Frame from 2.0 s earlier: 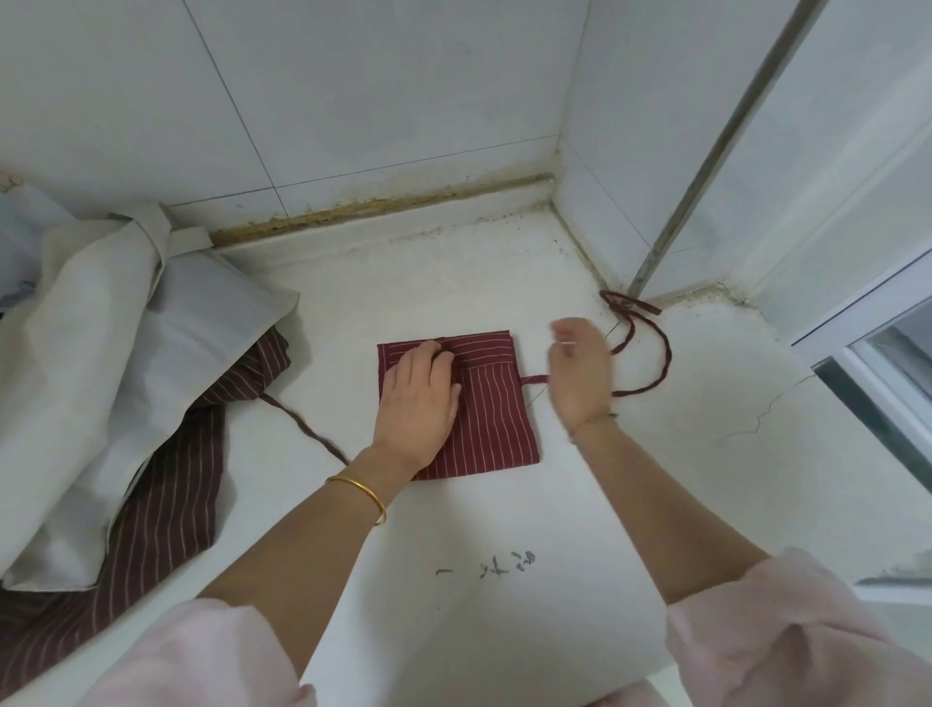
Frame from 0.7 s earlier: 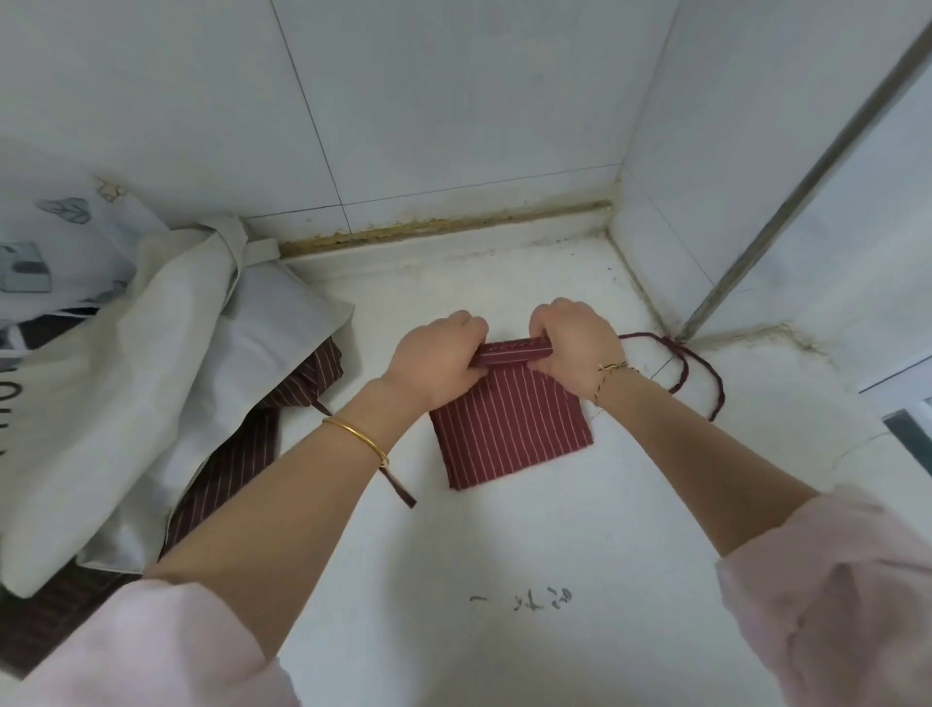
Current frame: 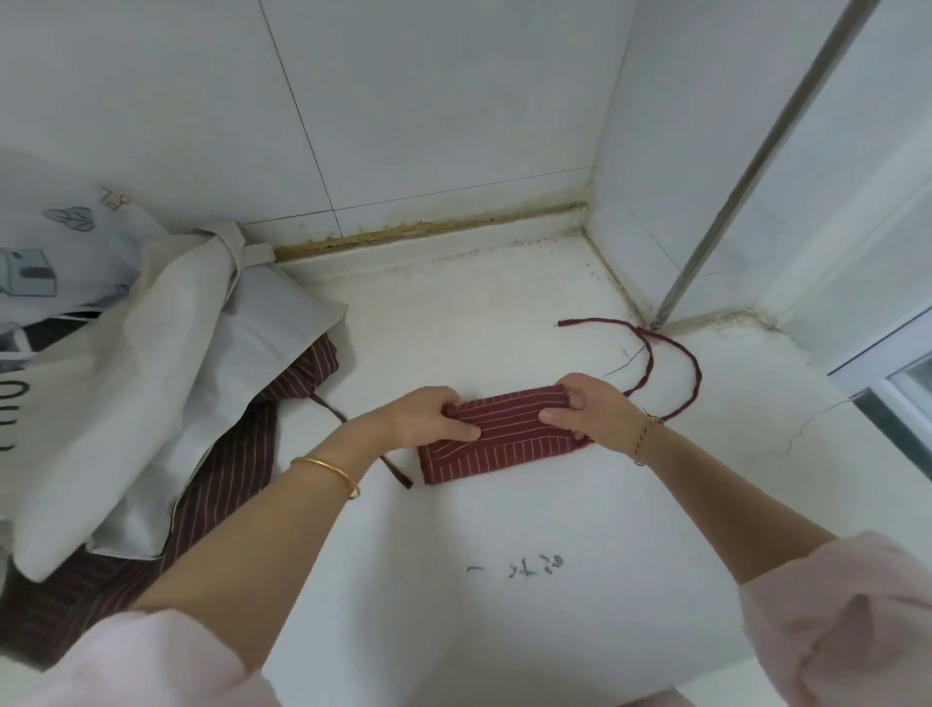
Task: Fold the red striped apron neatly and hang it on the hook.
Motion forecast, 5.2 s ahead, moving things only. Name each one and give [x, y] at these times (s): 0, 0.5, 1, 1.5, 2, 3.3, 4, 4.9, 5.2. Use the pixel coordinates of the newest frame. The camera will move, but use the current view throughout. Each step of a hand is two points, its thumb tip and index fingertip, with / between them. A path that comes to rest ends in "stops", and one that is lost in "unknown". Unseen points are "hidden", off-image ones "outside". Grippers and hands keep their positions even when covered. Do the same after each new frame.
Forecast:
red striped apron: [499, 433] [493, 445] [499, 458] [518, 475] [603, 414] [595, 303] [596, 386] [577, 446] [582, 449]
left hand: [480, 429]/[469, 422] [463, 415]/[449, 431] [511, 435]/[489, 412] [531, 451]/[519, 435] [583, 376]/[600, 397] [540, 291]/[564, 301] [538, 403]/[531, 418] [583, 415]/[594, 401] [596, 399]/[591, 414]
right hand: [538, 417]/[550, 412] [544, 403]/[558, 408] [531, 408]/[549, 404] [605, 442]/[602, 433] [626, 423]/[608, 442] [572, 396]/[582, 421] [603, 382]/[625, 381] [595, 418]/[605, 430] [597, 388]/[609, 407]

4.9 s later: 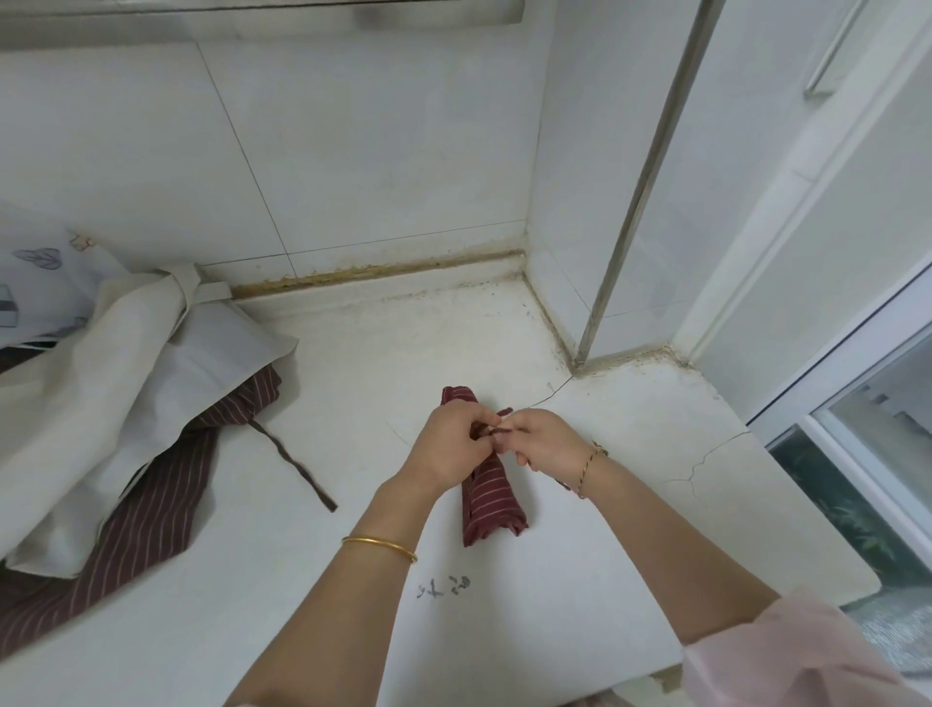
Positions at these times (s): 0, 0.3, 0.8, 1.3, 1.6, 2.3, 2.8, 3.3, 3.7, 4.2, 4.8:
red striped apron: [484, 466] [487, 470] [491, 469] [498, 466] [489, 450] [494, 453] [504, 449] [495, 454] [495, 457] [498, 460] [505, 469]
left hand: [491, 438]/[503, 426] [502, 423]/[497, 437] [485, 410]/[484, 423] [483, 413]/[479, 410] [470, 414]/[476, 393] [496, 417]/[491, 417] [481, 400]/[469, 419] [501, 382]/[521, 410] [517, 407]/[508, 421] [505, 404]/[505, 406] [496, 432]/[510, 418]
right hand: [500, 440]/[505, 451] [502, 413]/[510, 430] [490, 429]/[496, 413] [500, 422]/[490, 412] [498, 414]/[490, 422] [505, 414]/[502, 419] [526, 412]/[525, 415] [521, 422]/[544, 439] [536, 378]/[520, 395] [524, 415]/[527, 423] [515, 438]/[514, 427]

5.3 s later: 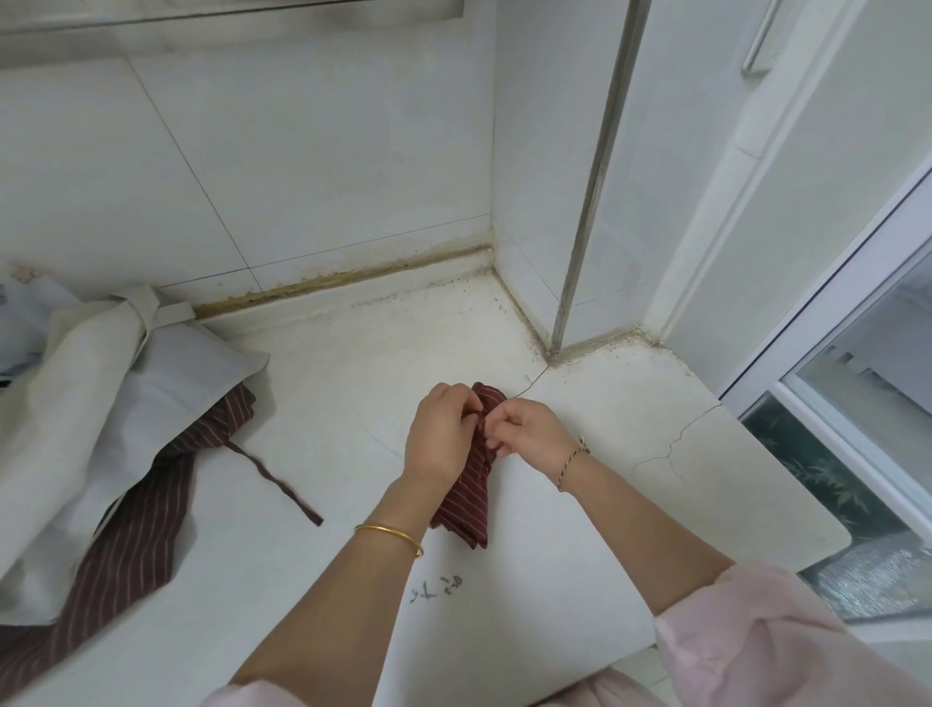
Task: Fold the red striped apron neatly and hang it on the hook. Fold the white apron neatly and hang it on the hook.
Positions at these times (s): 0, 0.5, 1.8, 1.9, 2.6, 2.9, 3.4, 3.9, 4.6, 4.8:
red striped apron: [473, 466] [470, 462] [831, 282] outside outside outside outside outside hidden hidden
white apron with utensil print: [99, 430] [99, 430] [99, 430] [99, 430] [99, 430] [99, 430] [99, 430] [99, 430] [99, 430] outside
left hand: [467, 415]/[478, 407] [461, 418]/[455, 424] [810, 255]/[787, 213] outside outside outside outside outside [326, 346]/[340, 336] [103, 417]/[79, 406]
right hand: [490, 428]/[487, 430] [498, 426]/[496, 427] [874, 258]/[869, 250] outside outside outside outside outside [397, 366]/[388, 354] [240, 424]/[230, 414]

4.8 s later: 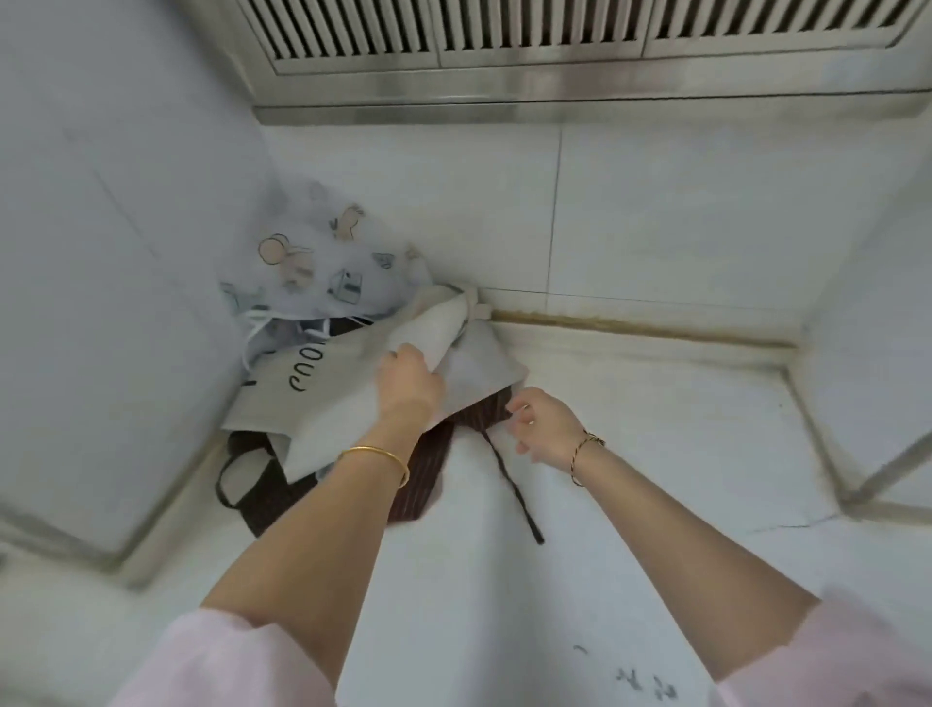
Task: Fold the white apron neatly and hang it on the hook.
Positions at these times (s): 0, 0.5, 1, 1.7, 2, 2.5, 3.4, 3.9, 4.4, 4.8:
white apron with utensil print: [382, 383] [346, 357] [513, 410] [509, 407] [490, 408] [448, 427] [623, 439] [683, 497] outside outside
left hand: [428, 375]/[413, 359] [406, 336]/[405, 333] [480, 407]/[492, 414] [437, 246]/[436, 252] [435, 267]/[456, 263] [353, 275]/[365, 266] [637, 343]/[604, 351] [558, 356]/[559, 344] outside/[774, 635] outside
right hand: [512, 423]/[506, 411] [446, 342]/[447, 359] [549, 352]/[584, 351] [656, 536]/[652, 543] [574, 380]/[598, 353] [573, 401]/[565, 408] [742, 399]/[796, 400] [916, 523]/[907, 509] outside outside

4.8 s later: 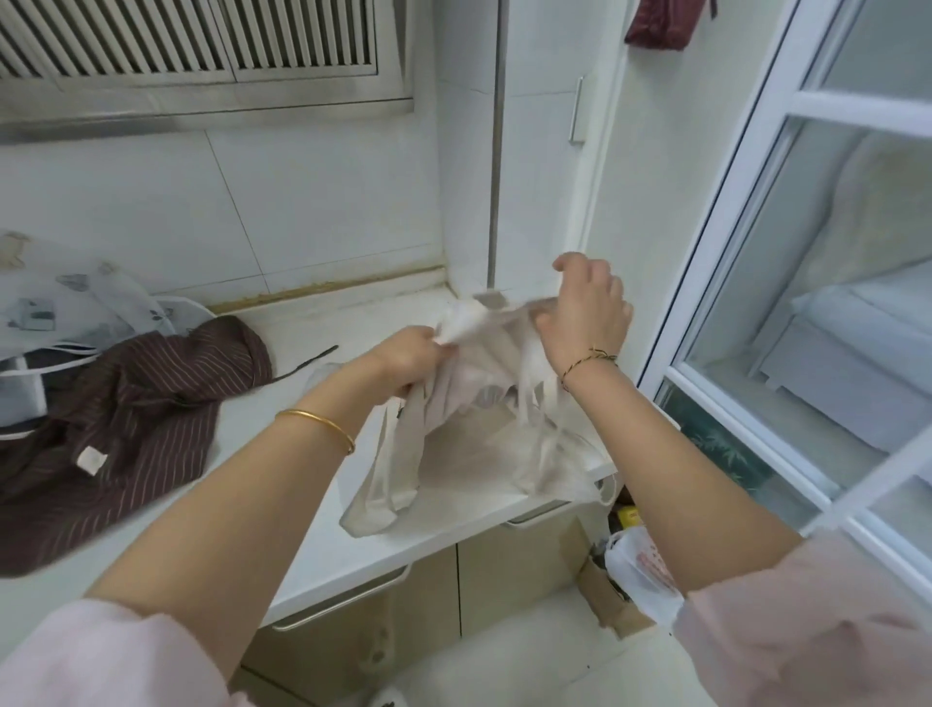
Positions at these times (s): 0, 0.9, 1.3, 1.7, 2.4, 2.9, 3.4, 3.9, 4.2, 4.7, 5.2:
white apron with utensil print: [473, 415] [505, 466] [685, 678] outside [582, 547] [502, 654] [314, 466] [344, 403] [379, 422] [366, 417] [355, 418]
left hand: [459, 340]/[458, 355] [445, 459]/[446, 428] [636, 671]/[644, 675] [554, 506]/[567, 507] [502, 376]/[493, 401] [401, 469]/[387, 474] [127, 292]/[98, 279] [374, 346]/[384, 323] [389, 403]/[389, 383] [338, 391]/[343, 364] [370, 426]/[366, 426]
right hand: [550, 306]/[556, 269] [588, 377]/[587, 387] [848, 660]/[865, 659] [822, 557]/[853, 593] [756, 428]/[762, 461] [635, 510]/[625, 512] [412, 305]/[364, 263] [520, 370]/[532, 352] [419, 373]/[423, 361] [388, 390]/[395, 366] [406, 432]/[396, 420]

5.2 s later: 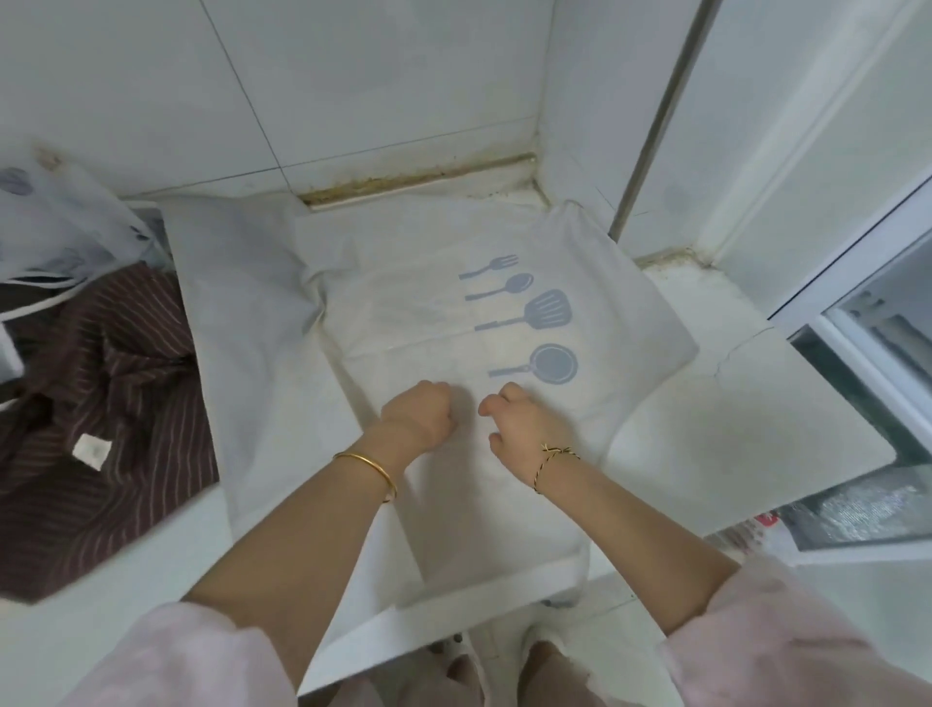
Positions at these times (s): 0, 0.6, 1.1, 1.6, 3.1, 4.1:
white apron with utensil print: [415, 379] [415, 379] [426, 356] [425, 364] [434, 469] [453, 428]
left hand: [448, 410]/[440, 405] [532, 597]/[490, 560] [476, 513]/[458, 527] [351, 593]/[378, 561] unknown
right hand: [499, 428]/[482, 405] [605, 486]/[567, 461] [659, 511]/[590, 472] [650, 495]/[597, 475] [639, 531]/[629, 531] [467, 312]/[454, 312]

